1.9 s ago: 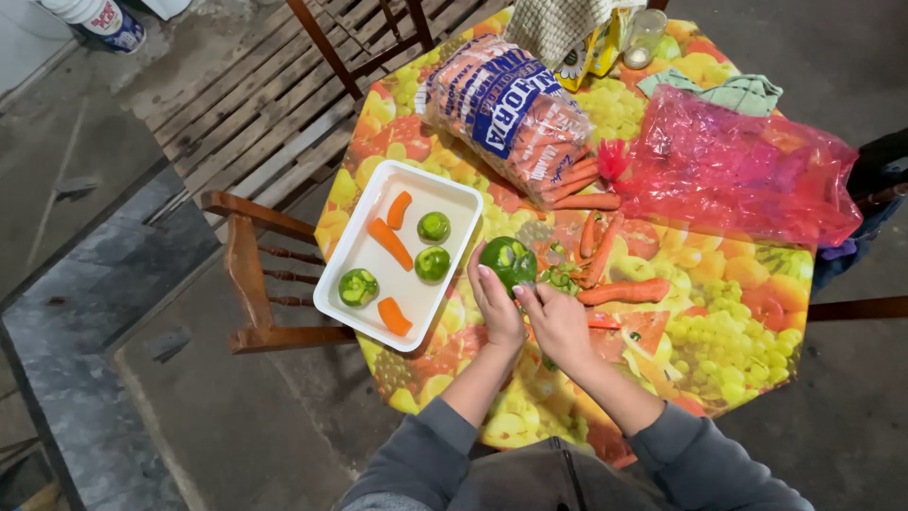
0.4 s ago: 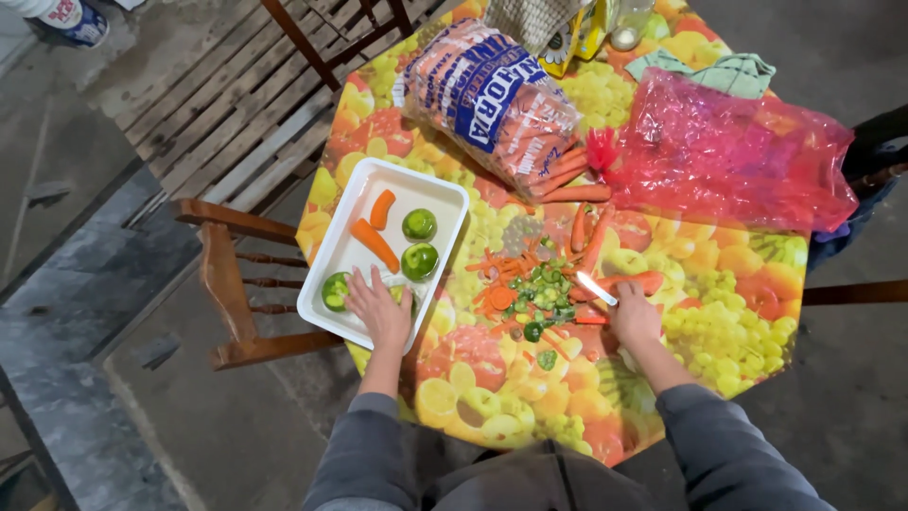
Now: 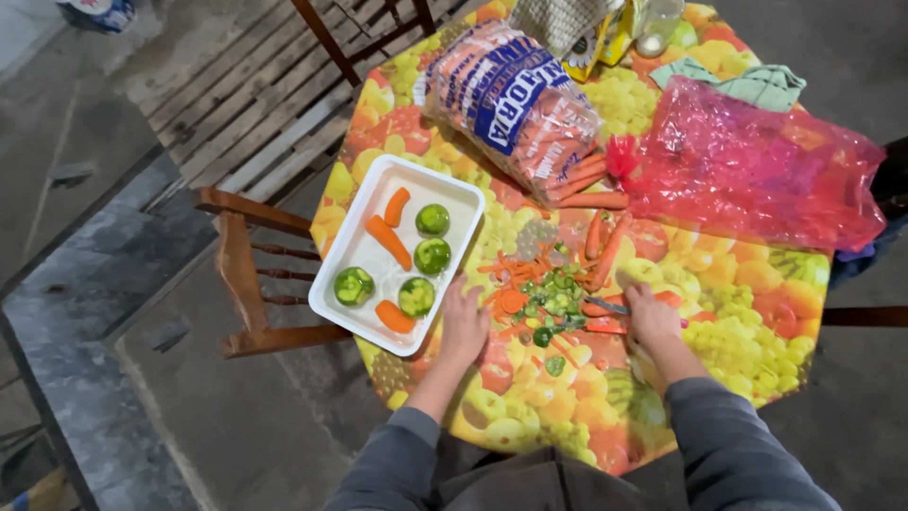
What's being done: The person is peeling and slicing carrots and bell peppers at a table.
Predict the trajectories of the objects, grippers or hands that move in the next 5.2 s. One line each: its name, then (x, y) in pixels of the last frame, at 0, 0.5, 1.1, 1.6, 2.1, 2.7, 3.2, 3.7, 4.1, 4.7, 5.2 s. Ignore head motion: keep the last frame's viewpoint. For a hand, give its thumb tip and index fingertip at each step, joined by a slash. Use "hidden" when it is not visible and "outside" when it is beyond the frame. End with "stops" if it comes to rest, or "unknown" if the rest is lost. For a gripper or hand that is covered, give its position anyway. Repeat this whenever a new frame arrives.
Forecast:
red-handled knife: (610, 307) (617, 334) (617, 338) (550, 299) (537, 314) (586, 332) (566, 349) (560, 356) (563, 341) (559, 341) (567, 339)
large thick carrot: (631, 304) (605, 335) (571, 313) (544, 304) (541, 306) (509, 292) (522, 292) (512, 284) (507, 278) (503, 288) (522, 304)
left hand: (482, 308)/(477, 288) (558, 358)/(553, 328) (581, 349)/(558, 301) (557, 321)/(547, 299) (546, 322)/(535, 294) (518, 283)/(516, 276) (498, 269)/(522, 271) (486, 269)/(505, 261) (497, 271)/(491, 260) (506, 284)/(502, 272) (538, 317)/(525, 299)
right hand: (633, 321)/(628, 298) (627, 325)/(628, 319) (582, 324)/(578, 326) (561, 299)/(581, 299) (558, 297)/(562, 303) (583, 293)/(578, 312) (545, 316)/(558, 283) (539, 294)/(546, 288) (544, 275)/(539, 287) (553, 275)/(555, 310) (565, 276)/(573, 313)

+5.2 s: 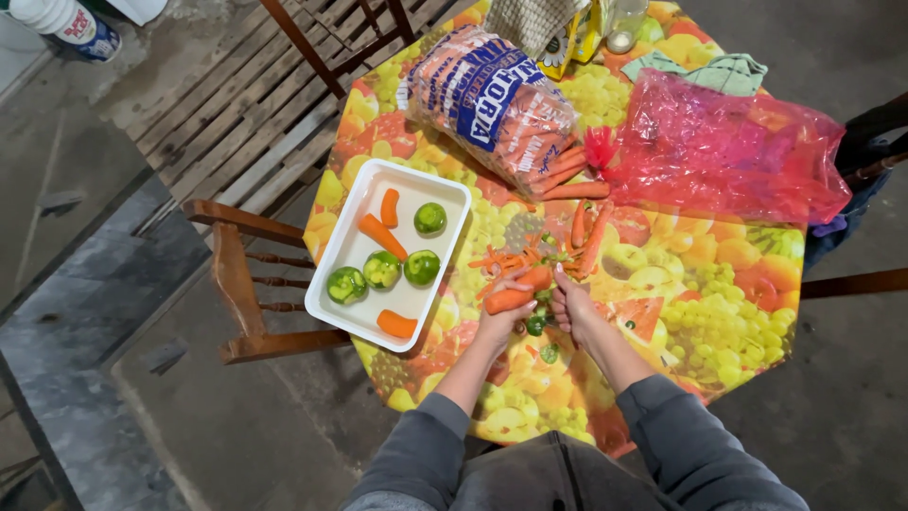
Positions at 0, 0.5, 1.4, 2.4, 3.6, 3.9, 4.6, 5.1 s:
red-handled knife: (553, 268) (603, 279) (611, 293) stops
large thick carrot: (518, 290) (494, 281) (513, 292) (517, 303) (517, 303) (517, 303) (545, 286) (543, 297)
orange-red vegetable peeler: (581, 328) (581, 328) (562, 228) (561, 201) (562, 282) (562, 265) (565, 293) (565, 291)
left hand: (534, 305)/(521, 288) (477, 267)/(491, 268) (572, 304)/(559, 300) (685, 353)/(636, 343) (529, 214)/(563, 219) (495, 213)/(525, 215) (548, 319)/(535, 301) (545, 335)/(541, 322)
right hand: (559, 265)/(568, 300) (588, 308)/(608, 287) (560, 235)/(571, 227) (576, 203)/(578, 201) (575, 277)/(576, 292) (576, 272)/(574, 289) (574, 304)/(575, 318) (562, 296)/(566, 315)

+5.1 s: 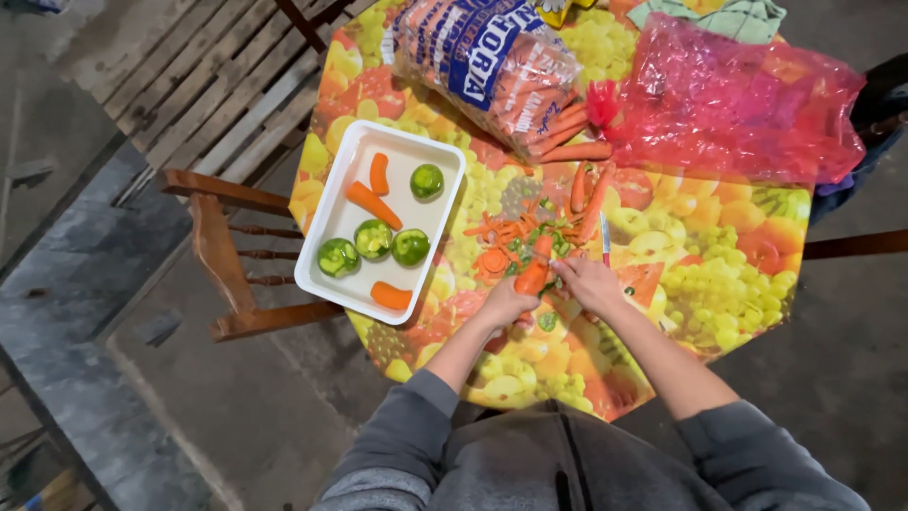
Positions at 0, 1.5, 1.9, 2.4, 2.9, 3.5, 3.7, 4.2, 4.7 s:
large thick carrot: (535, 268) (536, 297) (523, 282) (525, 289) (526, 286) (526, 279) (526, 282) (525, 282) (538, 301)
orange-red vegetable peeler: (556, 265) (573, 262) (540, 291) (578, 253) (543, 279) (537, 293) (538, 284) (540, 287) (572, 263)
left hand: (539, 304)/(535, 291) (544, 327)/(536, 316) (542, 312)/(538, 296) (547, 318)/(531, 295) (539, 318)/(528, 292) (537, 316)/(522, 288) (535, 319)/(525, 293) (535, 318)/(520, 291) (547, 333)/(539, 309)
right hand: (556, 264)/(561, 283) (573, 263)/(577, 272) (547, 292)/(559, 313) (584, 252)/(589, 273) (547, 280)/(552, 289) (542, 293)/(555, 312) (543, 286)/(546, 290) (553, 284)/(555, 301) (575, 265)/(585, 275)

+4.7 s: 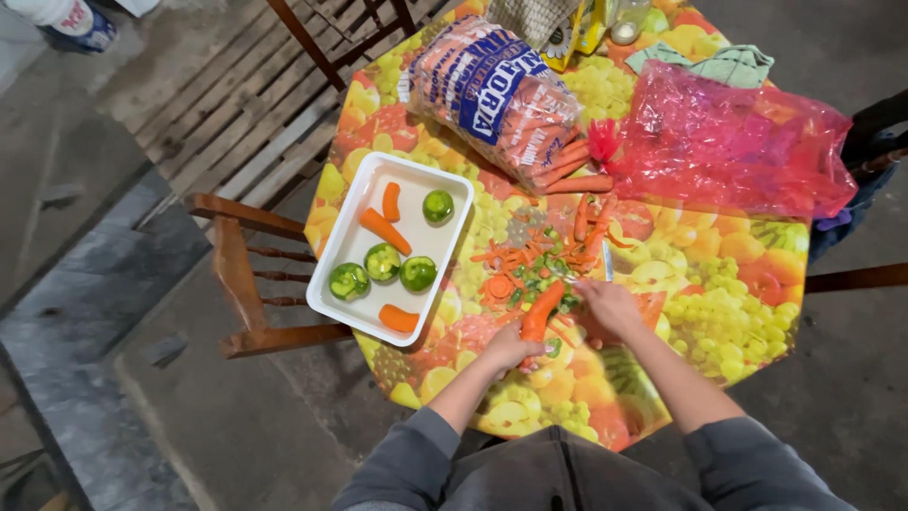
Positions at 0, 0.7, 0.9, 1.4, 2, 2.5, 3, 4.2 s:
large thick carrot: (541, 312) (528, 304) (524, 298) (532, 309) (523, 294) (529, 301) (523, 305) (522, 296)
orange-red vegetable peeler: (572, 282) (572, 280) (544, 299) (558, 285) (532, 308) (568, 281) (546, 292) (529, 310)
left hand: (548, 348)/(540, 326) (540, 343)/(534, 321) (536, 328)/(524, 313) (542, 338)/(536, 328) (534, 330)/(525, 310) (530, 341)/(519, 309) (531, 343)/(519, 314) (523, 330)/(504, 304)
right hand: (574, 284)/(584, 295) (578, 283)/(577, 292) (558, 294)/(563, 317) (559, 282)/(556, 299) (542, 308)/(546, 328) (572, 276)/(576, 302) (547, 294)/(557, 316) (540, 310)/(547, 329)

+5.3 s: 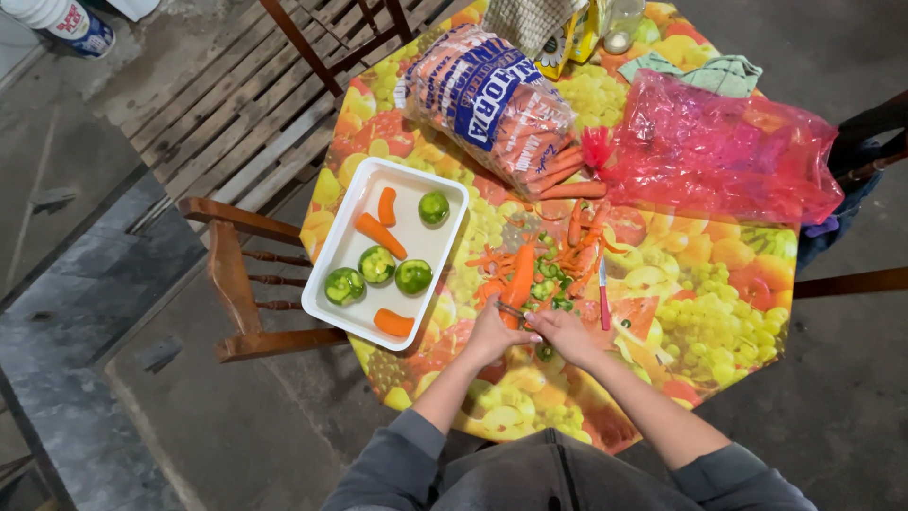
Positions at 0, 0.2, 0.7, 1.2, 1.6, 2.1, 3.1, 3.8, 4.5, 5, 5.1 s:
large thick carrot: (519, 284) (517, 292) (517, 297) (514, 297) (518, 296) (525, 311) (526, 302) stops
orange-red vegetable peeler: (522, 314) (527, 299) (567, 281) (527, 308) (551, 302) (562, 290) (542, 299) (544, 306) (562, 295) (538, 307) (538, 307)
left hand: (539, 340)/(514, 301) (530, 336)/(513, 306) (533, 334)/(511, 308) (535, 326)/(511, 306) (531, 320)/(522, 313) (515, 311)/(523, 331) (523, 316)/(527, 314) (512, 304)/(524, 297) (533, 333)/(517, 304) (526, 328)/(525, 313) (525, 324)/(527, 315)
right hand: (529, 315)/(532, 338) (535, 302)/(543, 321) (569, 285)/(577, 301) (534, 313)/(543, 332) (563, 298)/(563, 319) (563, 292)/(563, 304) (547, 303)/(559, 325) (557, 304)/(564, 324) (570, 297)/(575, 306) (544, 309)/(551, 332) (544, 309)/(547, 322)

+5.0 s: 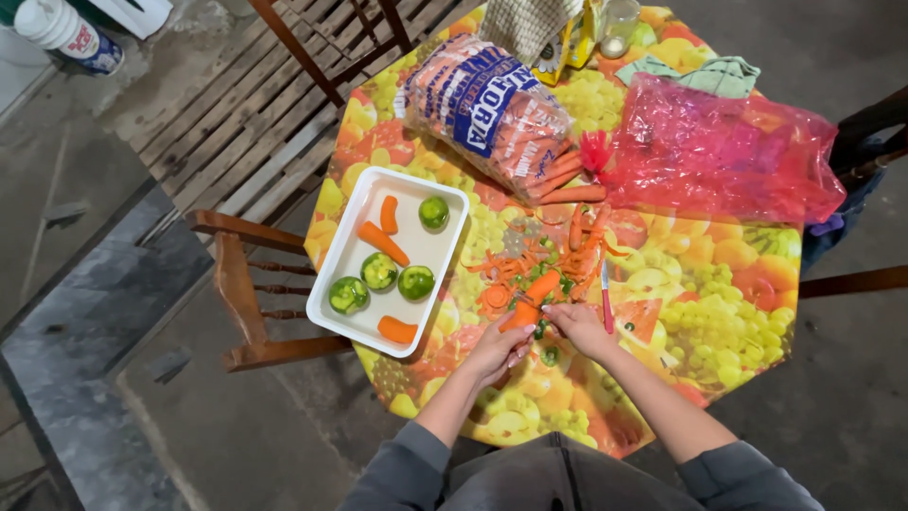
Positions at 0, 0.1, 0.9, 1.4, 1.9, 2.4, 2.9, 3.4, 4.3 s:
orange-red vegetable peeler: (541, 308) (540, 308) (550, 300) (538, 312) (587, 274) (576, 275) (581, 273) (560, 286) (567, 280)
left hand: (528, 329)/(527, 314) (527, 325)/(529, 316) (536, 334)/(535, 321) (520, 313)/(534, 312) (508, 311)/(520, 337) (487, 274)/(510, 299) (528, 299)/(514, 278) (536, 330)/(530, 319) (531, 332)/(522, 317)
right hand: (546, 310)/(554, 333) (546, 310)/(550, 322) (554, 305)/(560, 311) (549, 313)/(553, 335) (588, 281)/(587, 281) (575, 282)/(561, 301) (595, 280)/(577, 293) (558, 288)/(566, 311) (561, 291)/(564, 284)

